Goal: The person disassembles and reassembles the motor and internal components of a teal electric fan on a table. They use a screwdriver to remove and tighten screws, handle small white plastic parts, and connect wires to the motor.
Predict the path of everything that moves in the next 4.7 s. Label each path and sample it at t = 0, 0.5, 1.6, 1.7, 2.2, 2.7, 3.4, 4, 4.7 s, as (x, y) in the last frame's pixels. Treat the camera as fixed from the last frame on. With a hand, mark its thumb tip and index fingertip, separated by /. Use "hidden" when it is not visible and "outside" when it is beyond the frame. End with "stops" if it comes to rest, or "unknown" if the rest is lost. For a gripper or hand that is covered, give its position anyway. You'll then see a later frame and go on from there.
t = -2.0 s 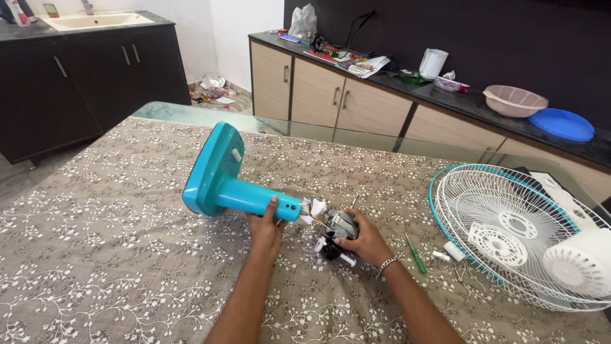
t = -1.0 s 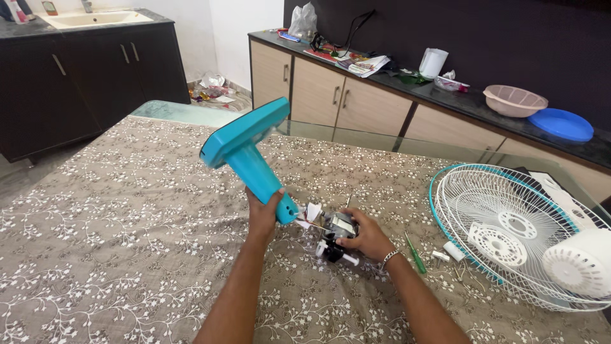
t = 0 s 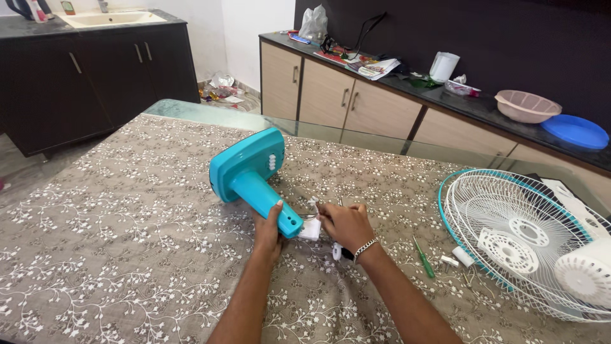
teal fan base with stand: (252, 182) (272, 173) (266, 171) (259, 174) (247, 191) (247, 201) (248, 202) (256, 213) (255, 211)
metal fan motor assembly: (342, 243) (343, 244) (337, 238) (335, 238) (339, 236) (350, 231) (354, 240) (366, 237) (365, 239)
left hand: (280, 204)/(261, 198) (288, 196)/(281, 194) (291, 201)/(284, 196) (291, 205)/(282, 199) (296, 213)/(281, 207) (301, 215)/(291, 207) (303, 223)/(302, 209) (312, 231)/(311, 225) (312, 229)/(316, 226)
right hand: (319, 218)/(323, 214) (326, 214)/(328, 207) (319, 244)/(320, 218) (319, 257)/(319, 216) (320, 232)/(330, 208) (340, 229)/(360, 209) (349, 248)/(361, 216) (360, 246)/(371, 216) (355, 244)/(374, 216)

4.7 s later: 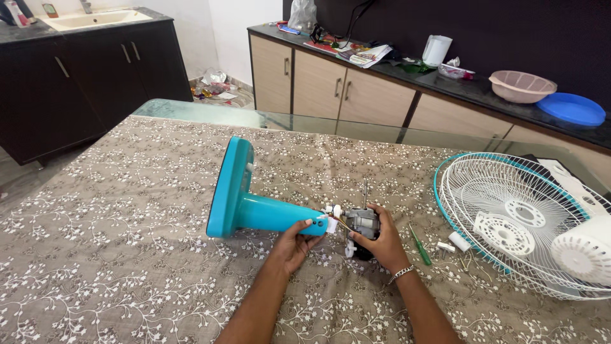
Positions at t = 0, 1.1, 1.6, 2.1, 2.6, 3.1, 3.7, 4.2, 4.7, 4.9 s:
left hand: (308, 221)/(312, 218) (303, 219)/(310, 212) (301, 218)/(311, 211) (301, 218)/(311, 211) (301, 217)/(312, 211) (303, 216)/(313, 213) (299, 214)/(306, 212) stops
right hand: (351, 234)/(369, 206) (357, 227)/(372, 210) (357, 227)/(372, 212) (359, 225)/(371, 210) (360, 224)/(370, 210) (361, 222)/(369, 210) (358, 224)/(368, 209) (363, 223)/(368, 209) (386, 211)/(379, 208) (392, 212)/(391, 215)

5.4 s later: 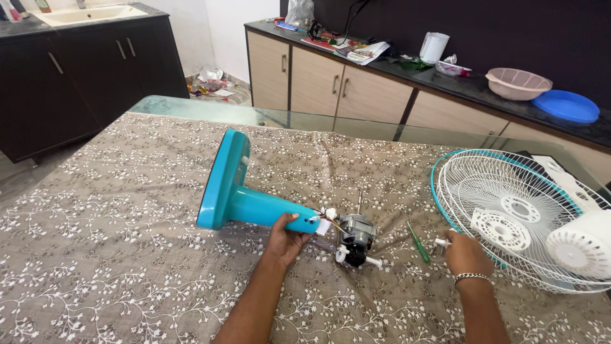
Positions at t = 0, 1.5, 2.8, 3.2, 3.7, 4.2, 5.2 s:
small white wing knob: (442, 243) (311, 227) (310, 215) (306, 217) (307, 223) stops
right hand: (450, 247)/(445, 233) (317, 226)/(308, 220) (314, 223)/(315, 213) (310, 226)/(301, 213) (299, 242)/(316, 218) (304, 243)/(320, 219) (305, 241)/(314, 221)

